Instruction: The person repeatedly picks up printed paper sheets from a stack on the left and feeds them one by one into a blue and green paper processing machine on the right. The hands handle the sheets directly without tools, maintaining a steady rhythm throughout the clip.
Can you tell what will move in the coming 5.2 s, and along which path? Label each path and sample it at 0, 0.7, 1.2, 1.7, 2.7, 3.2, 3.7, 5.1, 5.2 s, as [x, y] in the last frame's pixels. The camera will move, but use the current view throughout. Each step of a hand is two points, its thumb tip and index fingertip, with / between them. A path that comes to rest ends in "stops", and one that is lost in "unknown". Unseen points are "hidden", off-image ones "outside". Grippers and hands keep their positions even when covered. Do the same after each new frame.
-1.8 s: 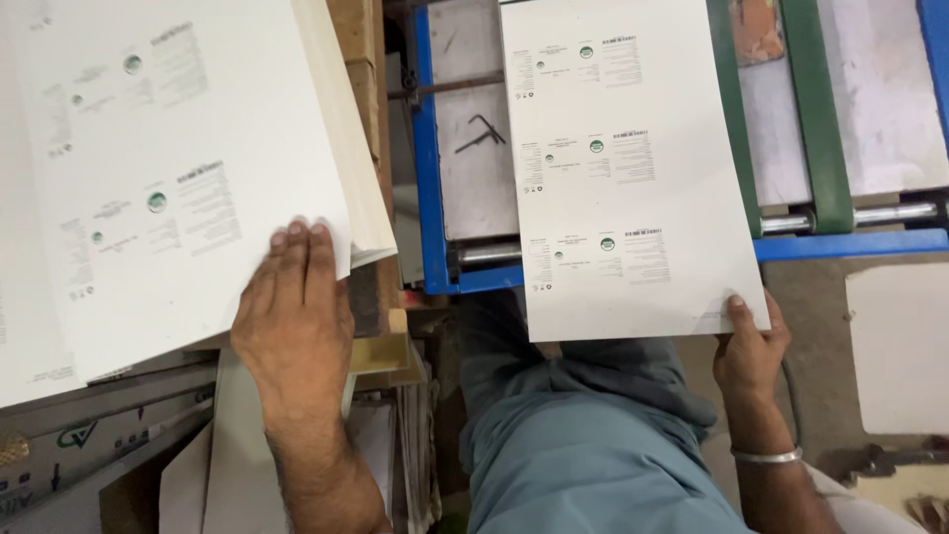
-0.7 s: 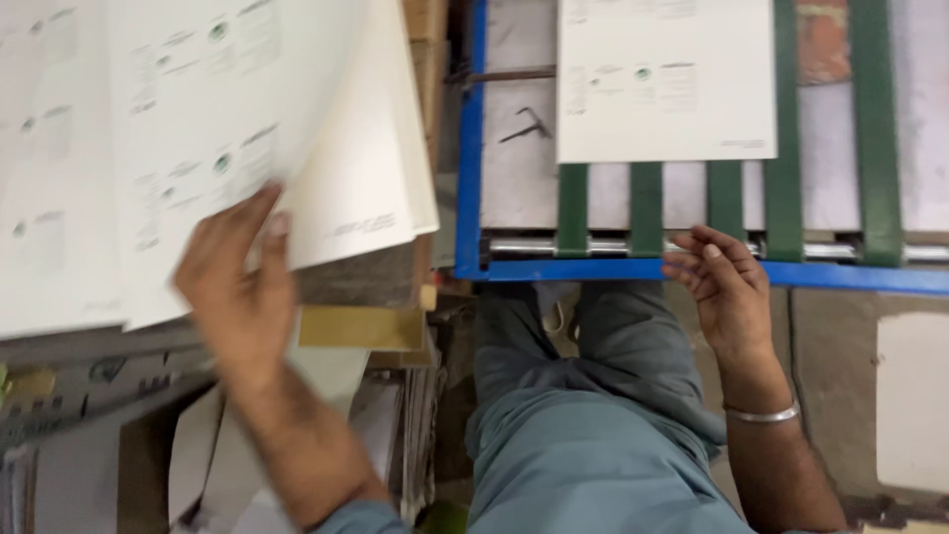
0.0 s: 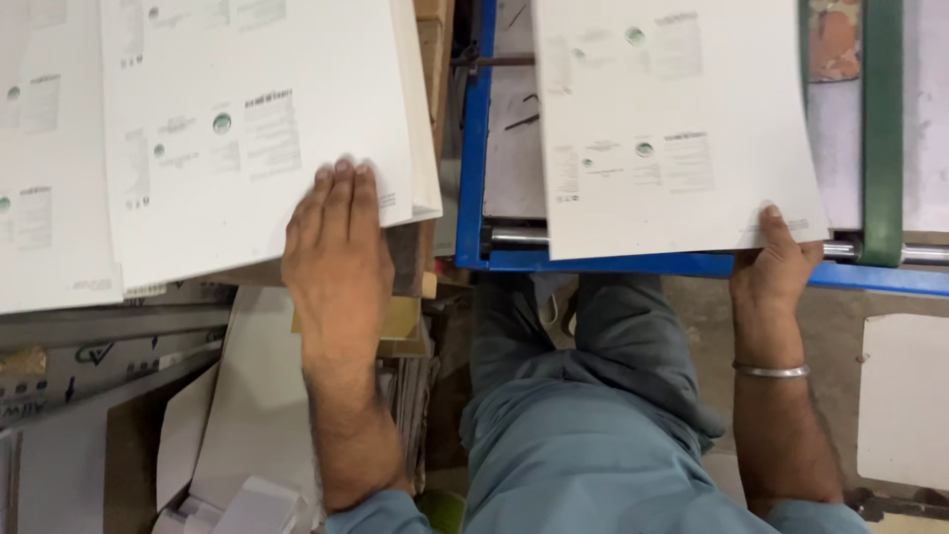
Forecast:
white printed paper sheet: [675, 104] [682, 124] [670, 63] [670, 63] hidden hidden hidden hidden hidden
white printed paper sheet: [255, 111] [265, 105] [253, 117] [459, 141] [674, 156] [677, 101] [669, 55] hidden hidden
white printed paper sheet: hidden hidden hidden [167, 152] [267, 89] [275, 90] [343, 106] [673, 103] [680, 88]
white printed paper sheet: hidden hidden hidden hidden hidden hidden [166, 134] [257, 88] [259, 90]
left hand: [371, 217]/[362, 170] [380, 206]/[365, 179] [337, 213]/[343, 165] [577, 288]/[537, 206] [374, 194]/[375, 195] [386, 218]/[383, 197] [449, 276]/[451, 223] [361, 208]/[364, 202] [359, 224]/[364, 202]
right hand: [768, 209]/[792, 187] [753, 262]/[773, 246] [700, 235]/[682, 225] [627, 206]/[619, 172] [750, 309]/[759, 297] [749, 217]/[738, 210] [629, 287]/[602, 250] [743, 272]/[754, 259] [746, 248]/[762, 239]

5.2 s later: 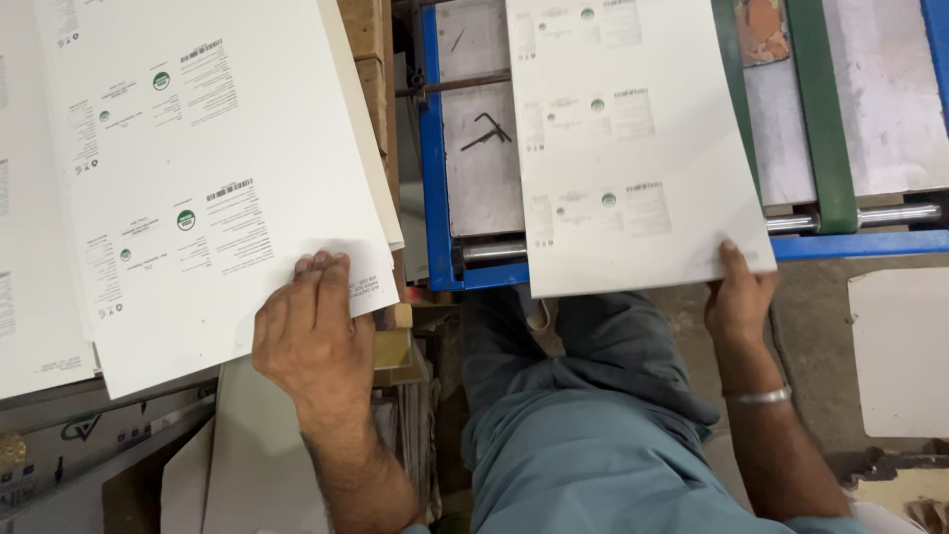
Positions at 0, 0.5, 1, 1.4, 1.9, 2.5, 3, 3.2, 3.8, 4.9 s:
white printed paper sheet: [635, 126] [649, 59] [649, 59] [649, 59] hidden hidden hidden hidden hidden hidden
white printed paper sheet: [215, 175] [210, 171] [355, 179] [356, 177] [487, 160] [637, 118] [619, 58] [619, 58] [619, 58] hidden
white printed paper sheet: hidden hidden [143, 245] [143, 245] [143, 245] [211, 169] [201, 183] [186, 187] [577, 124] [635, 77]
white printed paper sheet: hidden hidden hidden hidden hidden hidden hidden [345, 206] [345, 206] [209, 175]
left hand: [337, 286]/[339, 265] [324, 316]/[318, 269] [584, 346]/[553, 277] [514, 327]/[463, 273] [459, 321]/[406, 273] [351, 282]/[344, 264] [336, 312]/[323, 271] [289, 317]/[282, 266] [380, 286]/[340, 241] [364, 293]/[346, 266]
right hand: [726, 245]/[739, 232] [683, 242]/[665, 233] [601, 266]/[570, 248] [597, 329]/[542, 293] [689, 230]/[681, 215] [719, 243]/[720, 230] [682, 187]/[668, 184] [645, 220]/[624, 206] [708, 203]/[715, 183] [699, 209]/[685, 203]

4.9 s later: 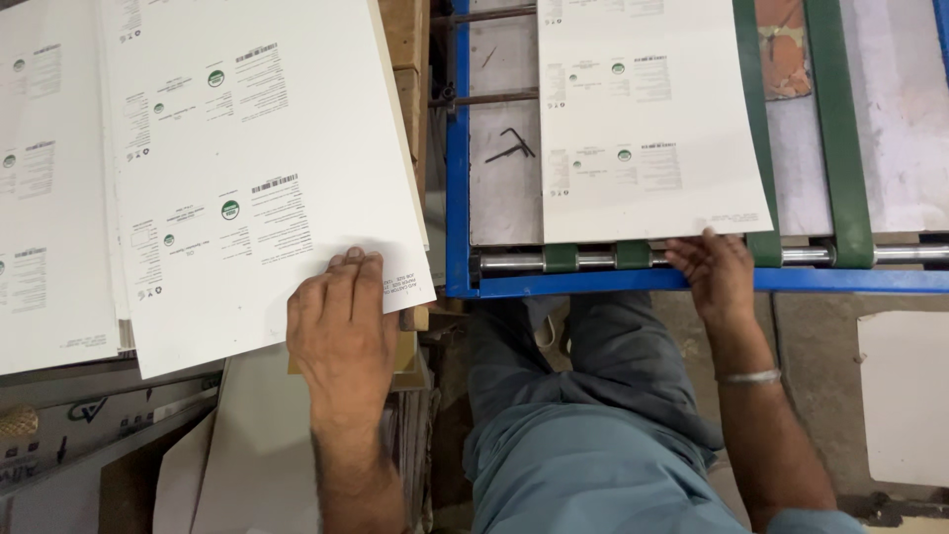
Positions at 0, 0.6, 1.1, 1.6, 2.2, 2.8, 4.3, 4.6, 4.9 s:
white printed paper sheet: [652, 101] [652, 69] [652, 69] hidden hidden hidden hidden hidden hidden
white printed paper sheet: [259, 163] [434, 171] [673, 122] [652, 183] [647, 113] [622, 92] hidden hidden hidden
white printed paper sheet: hidden [185, 182] [252, 155] [262, 155] [261, 165] [402, 204] [646, 121] [638, 84] [638, 84]
white printed paper sheet: hidden hidden hidden hidden hidden [180, 221] [265, 152] [267, 155] [316, 151]
left hand: [387, 286]/[373, 258] [596, 351]/[578, 285] [384, 266]/[372, 233] [359, 258]/[361, 235] [375, 274]/[366, 246] [569, 305]/[557, 248] [369, 250]/[368, 231] [364, 281]/[362, 245] [420, 290]/[409, 239]
right hand: [709, 229]/[696, 224] [588, 282]/[572, 251] [754, 233]/[775, 214] [732, 322]/[739, 309] [717, 220]/[703, 215] [602, 291]/[571, 257] [731, 222]/[740, 212] [706, 218]/[689, 216] [617, 273]/[588, 247]

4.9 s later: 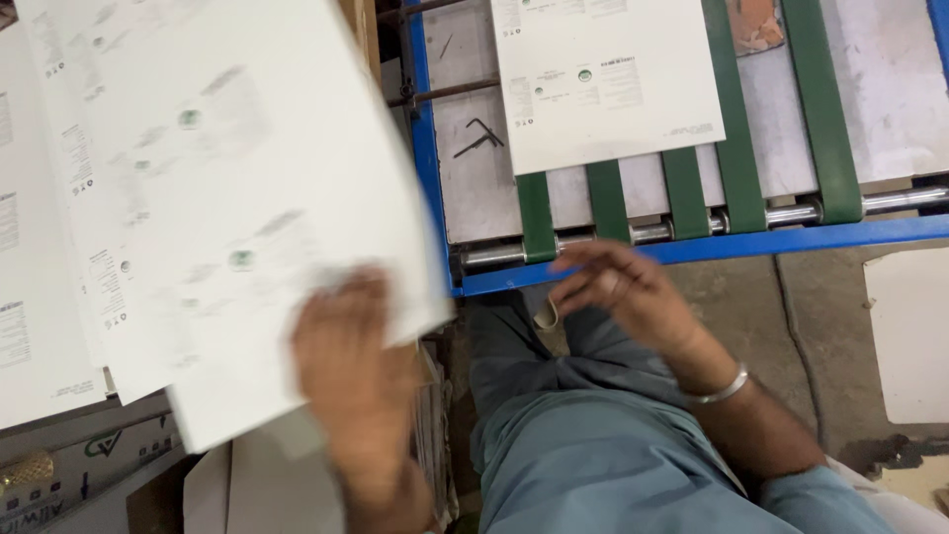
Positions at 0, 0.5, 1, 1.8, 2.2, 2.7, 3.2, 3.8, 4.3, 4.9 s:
white printed paper sheet: [259, 200] [515, 140] [647, 146] [623, 91] [591, 72] [591, 72] hidden hidden hidden hidden
white printed paper sheet: [101, 252] [101, 252] [201, 186] [197, 193] [287, 197] [559, 132] [626, 150] [613, 117] [599, 68] [599, 68]
white printed paper sheet: hidden hidden hidden hidden [102, 265] [191, 179] [193, 186] [205, 193] [177, 195] [499, 148]
left hand: [397, 324]/[378, 273] [400, 299]/[355, 258] [331, 288]/[331, 267] [343, 312]/[333, 277] [449, 310]/[436, 265] [357, 283]/[320, 239] [330, 278]/[316, 258] [346, 283]/[328, 268] [283, 303]/[281, 260] [435, 303]/[385, 256]
right hand: [605, 277]/[573, 250] [684, 205]/[687, 182] [748, 269]/[756, 251] [688, 211]/[674, 205] [586, 293]/[552, 256] [706, 199]/[718, 172] [738, 291]/[744, 276] [720, 221]/[721, 208] [674, 230]/[655, 219] [673, 204]/[678, 177]

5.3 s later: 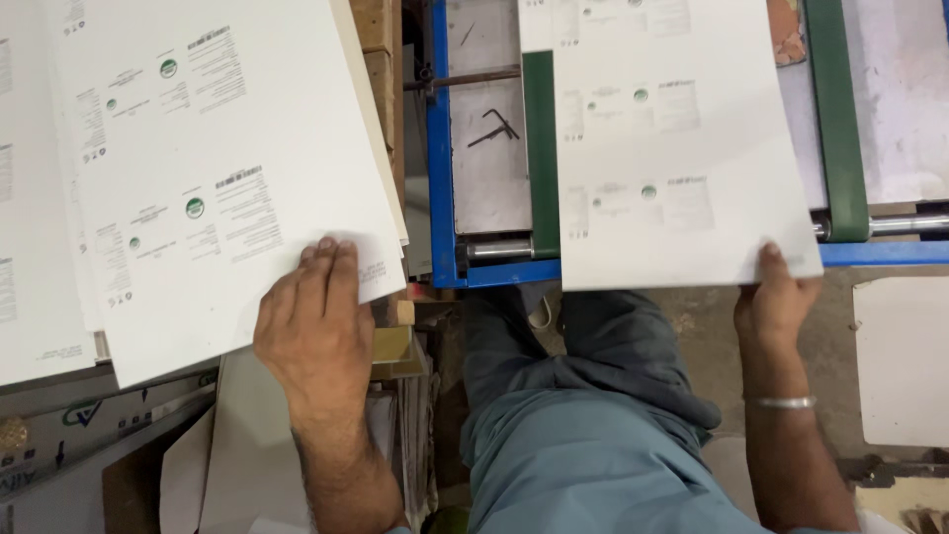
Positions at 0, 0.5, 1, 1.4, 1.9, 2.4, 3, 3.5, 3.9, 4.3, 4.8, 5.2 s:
white printed paper sheet: [679, 131] [653, 154] [644, 95] [661, 68] [661, 68] hidden hidden hidden hidden hidden hidden hidden
white printed paper sheet: [222, 163] [236, 166] [225, 167] [258, 183] [536, 149] [651, 156] [650, 112] [649, 56] [649, 56] [649, 56] hidden hidden
white printed paper sheet: hidden hidden hidden [92, 229] [92, 229] [223, 159] [232, 156] [199, 158] [422, 149] [660, 103] [646, 161] [651, 114]
white printed paper sheet: hidden hidden hidden hidden hidden hidden hidden [360, 197] [360, 197] [210, 143] [223, 150] [231, 149]
left hand: [346, 271]/[342, 244] [351, 269]/[339, 252] [351, 280]/[342, 252] [390, 302]/[386, 250] [432, 294]/[380, 247] [351, 262]/[351, 241] [349, 269]/[353, 247] [301, 291]/[297, 243] [577, 348]/[546, 280] [365, 255]/[354, 215] [346, 245]/[340, 221] [366, 258]/[351, 237]
right hand: [769, 249]/[787, 232] [740, 290]/[744, 276] [713, 223]/[697, 219] [635, 269]/[610, 244] [695, 224]/[703, 194] [744, 287]/[754, 269] [723, 226]/[731, 211] [668, 251]/[648, 235] [607, 257]/[591, 229] [747, 211]/[765, 192] [738, 313]/[748, 299] [736, 237]/[744, 221]

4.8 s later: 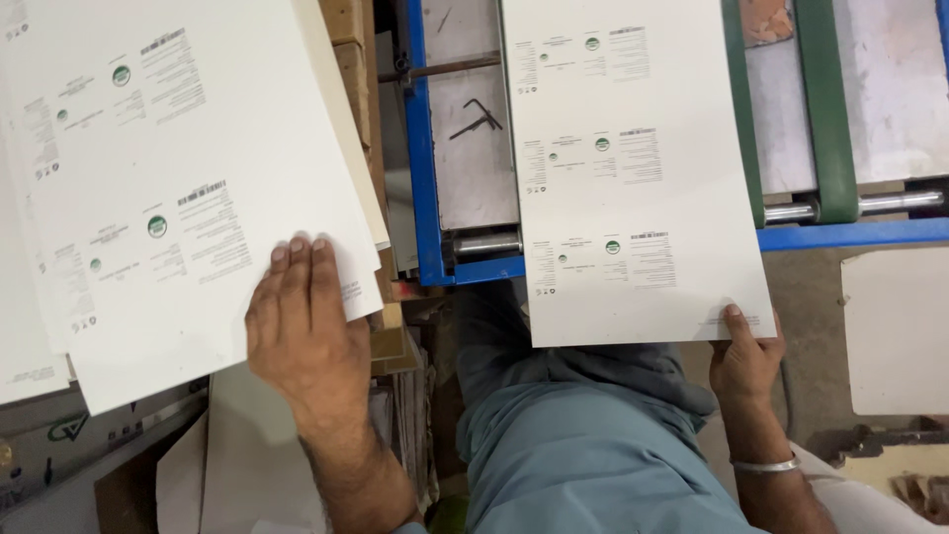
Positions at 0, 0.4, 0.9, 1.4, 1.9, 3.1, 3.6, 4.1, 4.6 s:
white printed paper sheet: [635, 166] [638, 118] [630, 62] [630, 62] [630, 62] hidden hidden hidden hidden
white printed paper sheet: [190, 181] [198, 180] [139, 193] [410, 170] [659, 112] [625, 63] [625, 63] [625, 63] hidden
white printed paper sheet: hidden hidden [318, 201] [318, 201] [191, 172] [199, 186] [365, 182] [648, 109] [628, 157]
white printed paper sheet: hidden hidden hidden hidden hidden hidden [111, 223] [178, 165] [191, 183]
left hand: [329, 264]/[321, 240] [352, 275]/[333, 256] [247, 321]/[233, 270] [537, 338]/[500, 278] [331, 280]/[319, 246] [311, 304]/[301, 259] [579, 331]/[543, 263] [328, 267]/[316, 231] [315, 261]/[314, 244]
right hand: [732, 309]/[741, 294] [729, 232]/[736, 216] [649, 246]/[628, 232] [606, 253]/[591, 224] [746, 233]/[762, 213] [670, 223]/[650, 214] [573, 266]/[554, 235] [738, 214]/[746, 194] [721, 293]/[724, 279]

